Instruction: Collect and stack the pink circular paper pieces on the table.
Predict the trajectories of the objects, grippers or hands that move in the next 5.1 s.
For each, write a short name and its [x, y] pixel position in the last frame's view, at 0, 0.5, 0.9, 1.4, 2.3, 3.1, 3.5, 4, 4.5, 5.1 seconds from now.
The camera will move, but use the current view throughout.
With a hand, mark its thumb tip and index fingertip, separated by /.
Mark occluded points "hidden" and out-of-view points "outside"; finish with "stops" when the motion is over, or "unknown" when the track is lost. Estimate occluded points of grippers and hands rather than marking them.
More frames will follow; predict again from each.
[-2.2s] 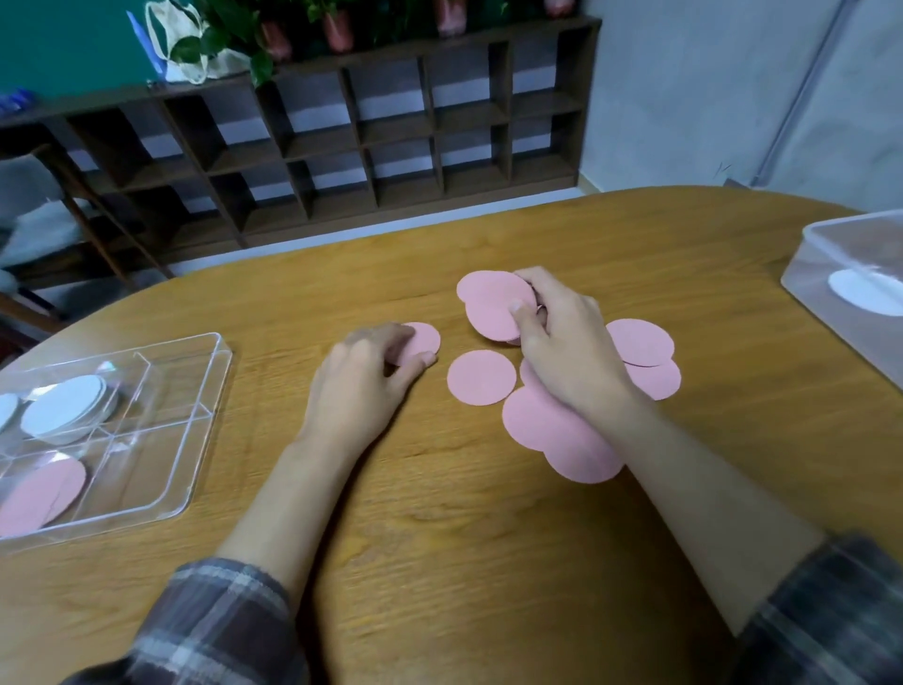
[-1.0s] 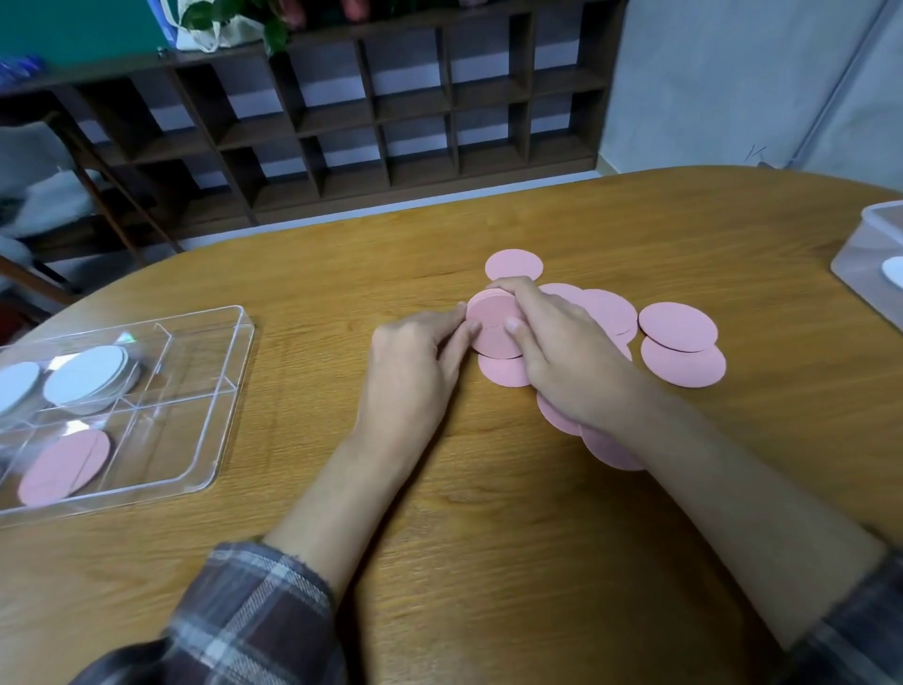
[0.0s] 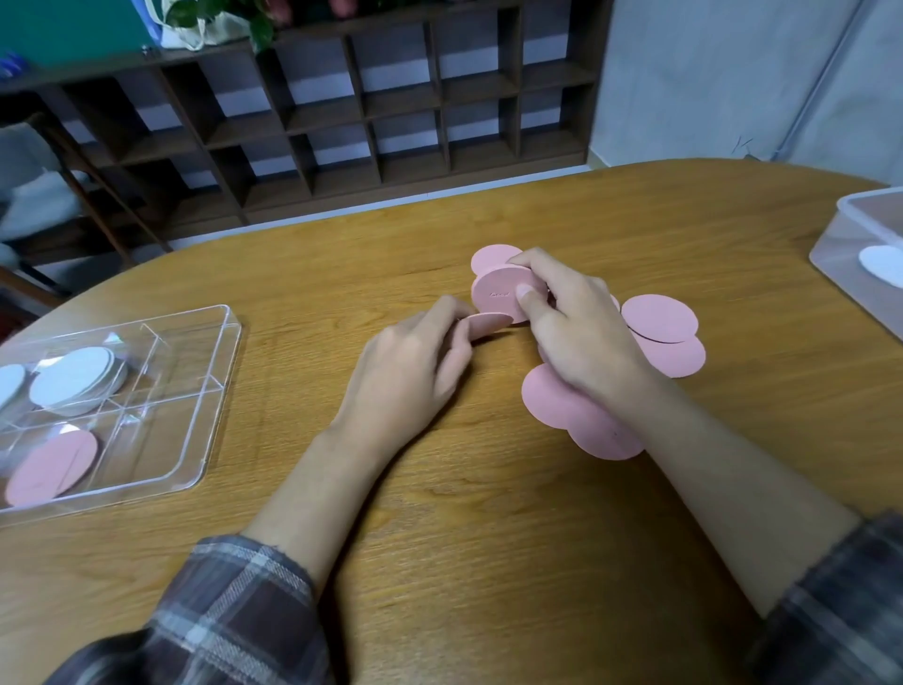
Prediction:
stack of pink paper circles: [506, 294] [484, 312] [468, 314] [537, 299] [655, 264] [639, 269] [613, 285] [571, 310] [608, 279] [597, 294]
pink paper circle: [483, 325] [465, 312] [469, 318] hidden hidden hidden hidden hidden hidden hidden
pink paper circle: [495, 258] [495, 258] [495, 258] [495, 258] [507, 277] [501, 293] [557, 300] [572, 309] hidden hidden
pink paper circle: [607, 427] [607, 427] [607, 427] [607, 427] [607, 427] [607, 427] [607, 427] [607, 427] [607, 427] [576, 426]
pink paper circle: [580, 355] [580, 355] [580, 355] [580, 355] [580, 355] [580, 355] [580, 355] [580, 355] [580, 355] [568, 370]
left hand: [465, 325]/[468, 324] [450, 312]/[444, 289] [453, 317]/[438, 280] [483, 321]/[484, 290] [527, 293]/[501, 276] [486, 281]/[488, 299] [534, 296]/[533, 300] [554, 305]/[551, 310] [593, 349]/[557, 324] [536, 359]/[559, 344]
right hand: [531, 286]/[504, 276] [506, 292]/[471, 292] [484, 321]/[471, 266] [560, 294]/[531, 277] [677, 269]/[662, 243] [665, 274]/[642, 240] [636, 283]/[606, 241] [588, 304]/[561, 273] [628, 285]/[606, 246] [617, 300]/[594, 264]

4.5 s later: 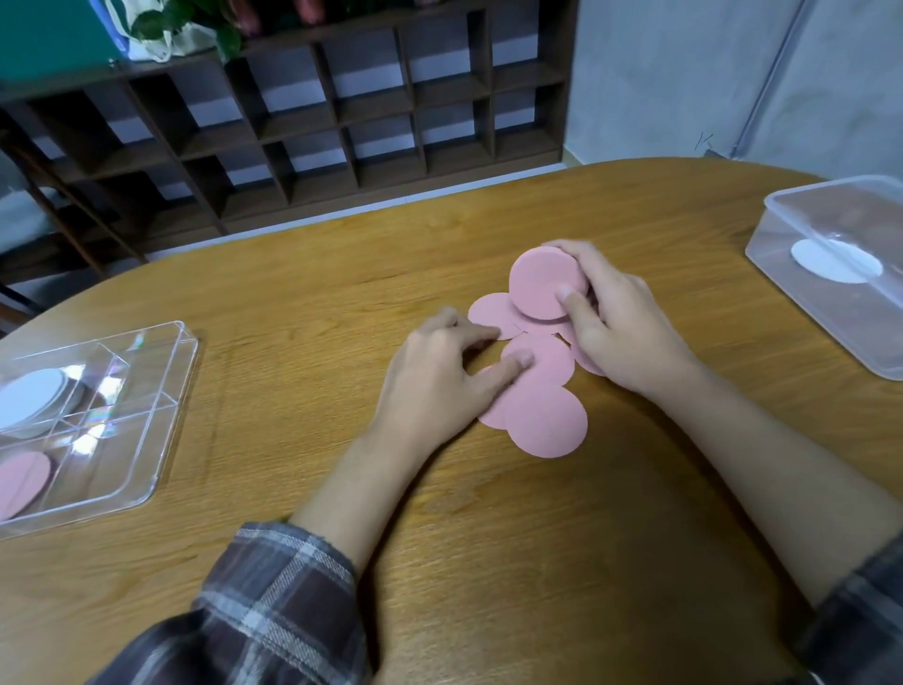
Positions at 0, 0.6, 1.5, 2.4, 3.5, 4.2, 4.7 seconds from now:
stack of pink paper circles: [546, 282] [536, 297] [514, 306] [522, 318] [496, 318] [530, 306] [524, 321]
pink paper circle: [547, 421] [520, 426] [498, 333] hidden hidden hidden hidden
pink paper circle: [501, 401] [501, 401] [501, 401] [474, 410] [496, 332] hidden hidden
pink paper circle: [539, 360] [511, 373] [510, 398] [510, 398] [510, 398] [510, 407] [486, 391]
left hand: [531, 351]/[502, 328] [481, 362]/[504, 347] [479, 323]/[465, 326] [499, 398]/[486, 376] [483, 334]/[478, 327] [524, 383]/[499, 343] [503, 373]/[480, 359]
right hand: [565, 288]/[543, 250] [556, 303]/[532, 268] [539, 306]/[501, 268] [539, 310]/[515, 281] [511, 316]/[486, 281] [545, 299]/[530, 279] [531, 312]/[506, 296]

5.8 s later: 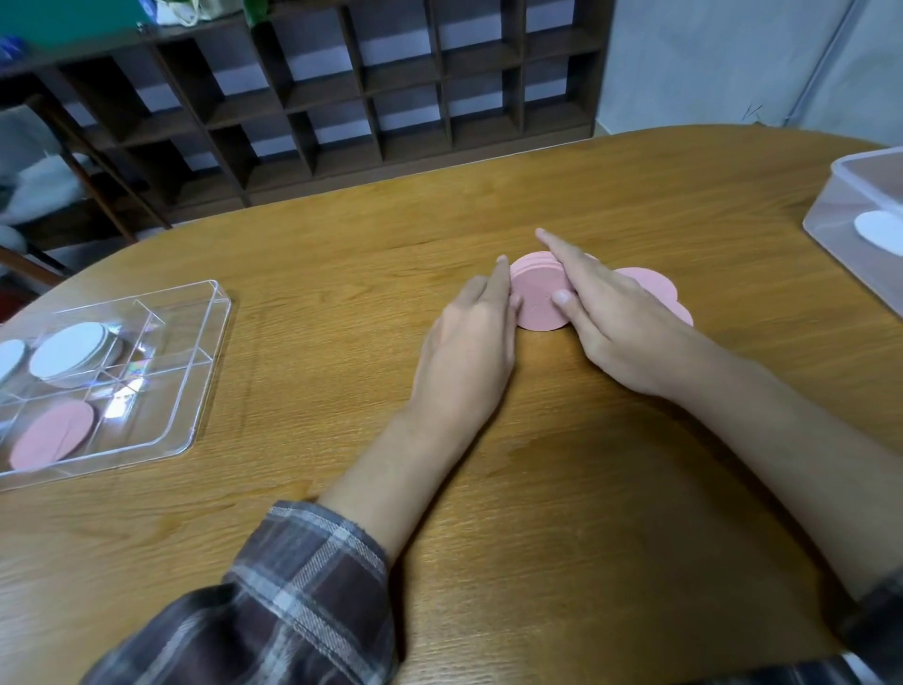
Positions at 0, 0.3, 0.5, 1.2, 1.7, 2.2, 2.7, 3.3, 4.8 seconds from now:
stack of pink paper circles: [540, 291] [545, 293] [551, 290] [616, 245] [677, 218] [649, 232] [605, 246] [574, 274] [618, 242]
pink paper circle: [645, 287] [645, 287] [645, 287] [645, 287] [659, 290] [613, 312] [583, 286] [576, 283] hidden
pink paper circle: [679, 314] [679, 314] [679, 314] [679, 314] [679, 314] [679, 314] [679, 314] [679, 314] [631, 288]
left hand: [513, 288]/[505, 249] [513, 296]/[510, 258] [519, 294]/[518, 265] [537, 313]/[526, 287] [656, 339]/[633, 275] [617, 337]/[588, 319] [557, 269]/[551, 279] [562, 278]/[550, 270] [584, 294]/[583, 293]
right hand: [555, 294]/[537, 234] [557, 296]/[544, 273] [560, 295]/[551, 271] [620, 250]/[617, 229] [684, 218]/[687, 205] [654, 233]/[654, 215] [615, 255]/[597, 218] [586, 267]/[571, 223] [633, 245]/[615, 200]

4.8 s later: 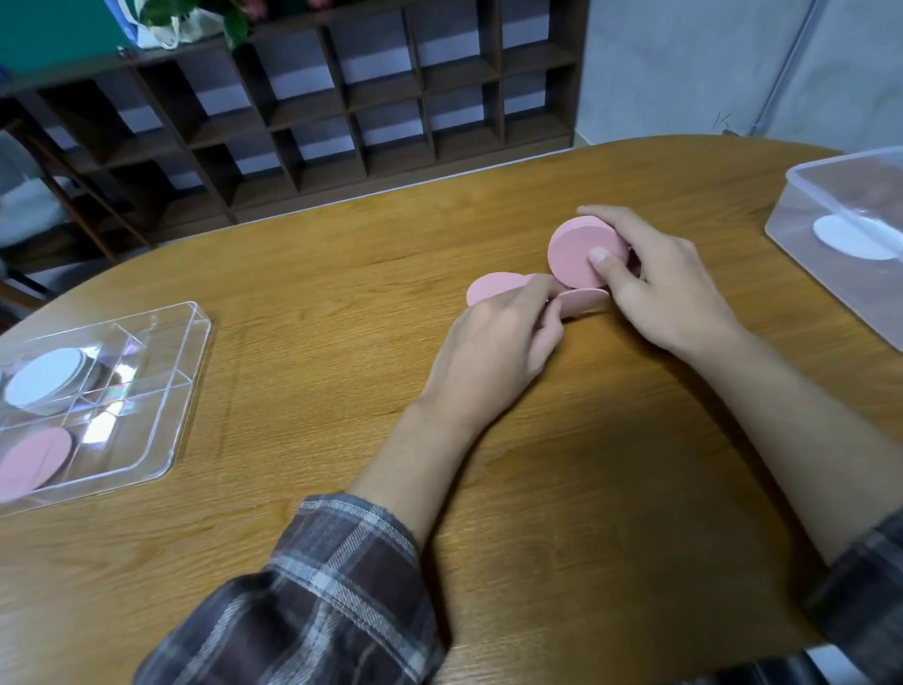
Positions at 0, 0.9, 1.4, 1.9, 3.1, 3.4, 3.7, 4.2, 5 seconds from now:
stack of pink paper circles: [586, 253] [535, 278] [592, 250] [597, 255] [553, 261] [544, 281] [583, 252] [590, 260] [566, 263]
pink paper circle: [580, 302] [530, 286] hidden hidden hidden hidden hidden hidden hidden
pink paper circle: [494, 291] [494, 291] [494, 291] [504, 295] [553, 287] [545, 289] hidden hidden hidden
pink paper circle: [526, 281] [526, 281] [526, 281] hidden hidden hidden [497, 296] [508, 289] [529, 275]
left hand: [554, 304]/[553, 303] [518, 279]/[516, 276] [569, 329]/[545, 295] [526, 313]/[513, 299] [531, 275]/[515, 244] [525, 275]/[512, 260] [544, 313]/[512, 276] [512, 291]/[511, 302] [522, 280]/[509, 267]
right hand: [600, 255]/[581, 212] [542, 285]/[539, 222] [612, 255]/[593, 206] [610, 257]/[594, 209] [580, 251]/[545, 220] [554, 290]/[533, 229] [599, 258]/[582, 205] [610, 263]/[583, 216] [578, 248]/[548, 229]

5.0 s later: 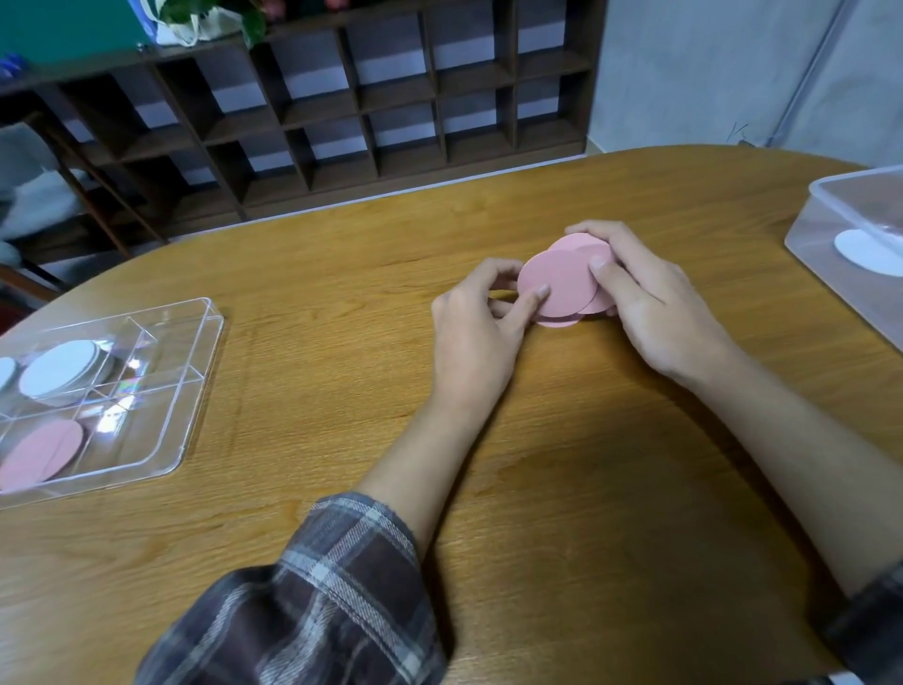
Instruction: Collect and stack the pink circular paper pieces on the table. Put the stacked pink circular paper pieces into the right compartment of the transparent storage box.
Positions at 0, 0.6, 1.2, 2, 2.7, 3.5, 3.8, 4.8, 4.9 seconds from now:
stack of pink paper circles: [584, 271] [584, 276] [594, 275] [596, 271] [563, 278] [568, 290] [572, 295] [58, 451] outside
pink paper circle: [556, 284] [583, 277] hidden hidden hidden hidden hidden hidden hidden
pink paper circle: [557, 316] [557, 316] [542, 308] [539, 294] [562, 293] hidden hidden hidden hidden
left hand: [539, 287]/[526, 273] [554, 316]/[534, 274] [521, 292]/[505, 316] [516, 272]/[517, 289] [545, 286]/[516, 236] [543, 297]/[524, 255] [540, 301]/[540, 290] [95, 422]/[102, 405] [36, 422]/[44, 408]
right hand: [597, 256]/[567, 237] [595, 280]/[582, 245] [603, 274]/[583, 236] [606, 268]/[587, 228] [572, 281]/[564, 226] [572, 295]/[568, 256] [575, 301]/[578, 266] [153, 415]/[155, 375] [92, 414]/[99, 377]

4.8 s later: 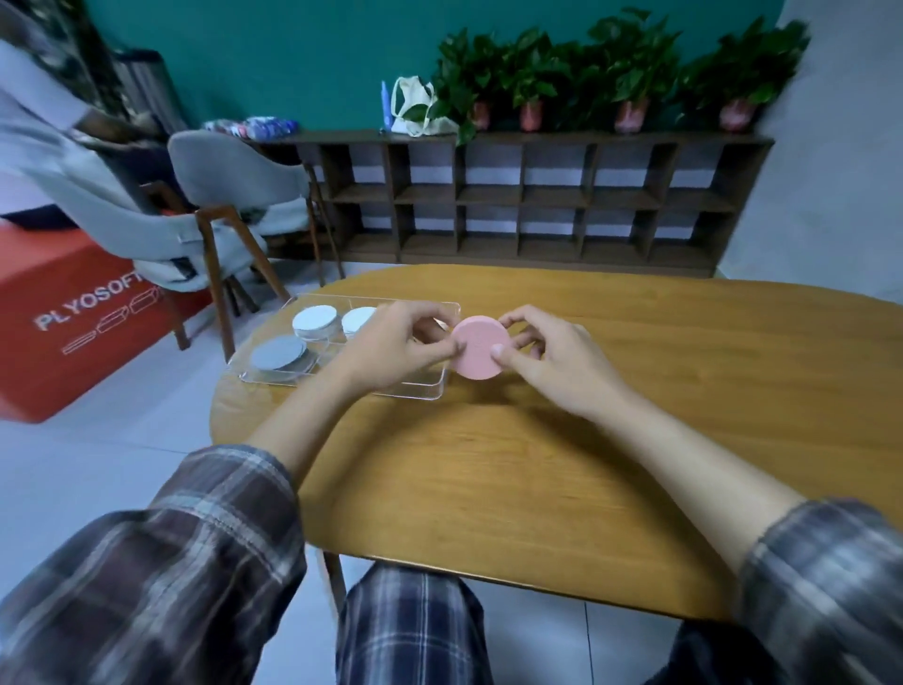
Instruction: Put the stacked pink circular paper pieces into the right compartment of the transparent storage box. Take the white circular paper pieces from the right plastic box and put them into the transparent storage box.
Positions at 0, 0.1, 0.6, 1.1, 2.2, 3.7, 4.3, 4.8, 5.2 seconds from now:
stack of pink paper circles: [478, 347] [439, 340] [348, 334] [341, 346] [343, 351] hidden hidden hidden hidden
left hand: [456, 347]/[459, 339] [424, 338]/[426, 333] [338, 330]/[340, 326] [332, 342]/[329, 349] [410, 319]/[397, 303] [873, 423]/[835, 367] [872, 423]/[833, 366] [890, 413]/[846, 363] outside
right hand: [494, 351]/[497, 331] [458, 342]/[461, 324] [367, 336]/[374, 330] [355, 341]/[367, 338] [417, 323]/[418, 302] outside outside outside outside

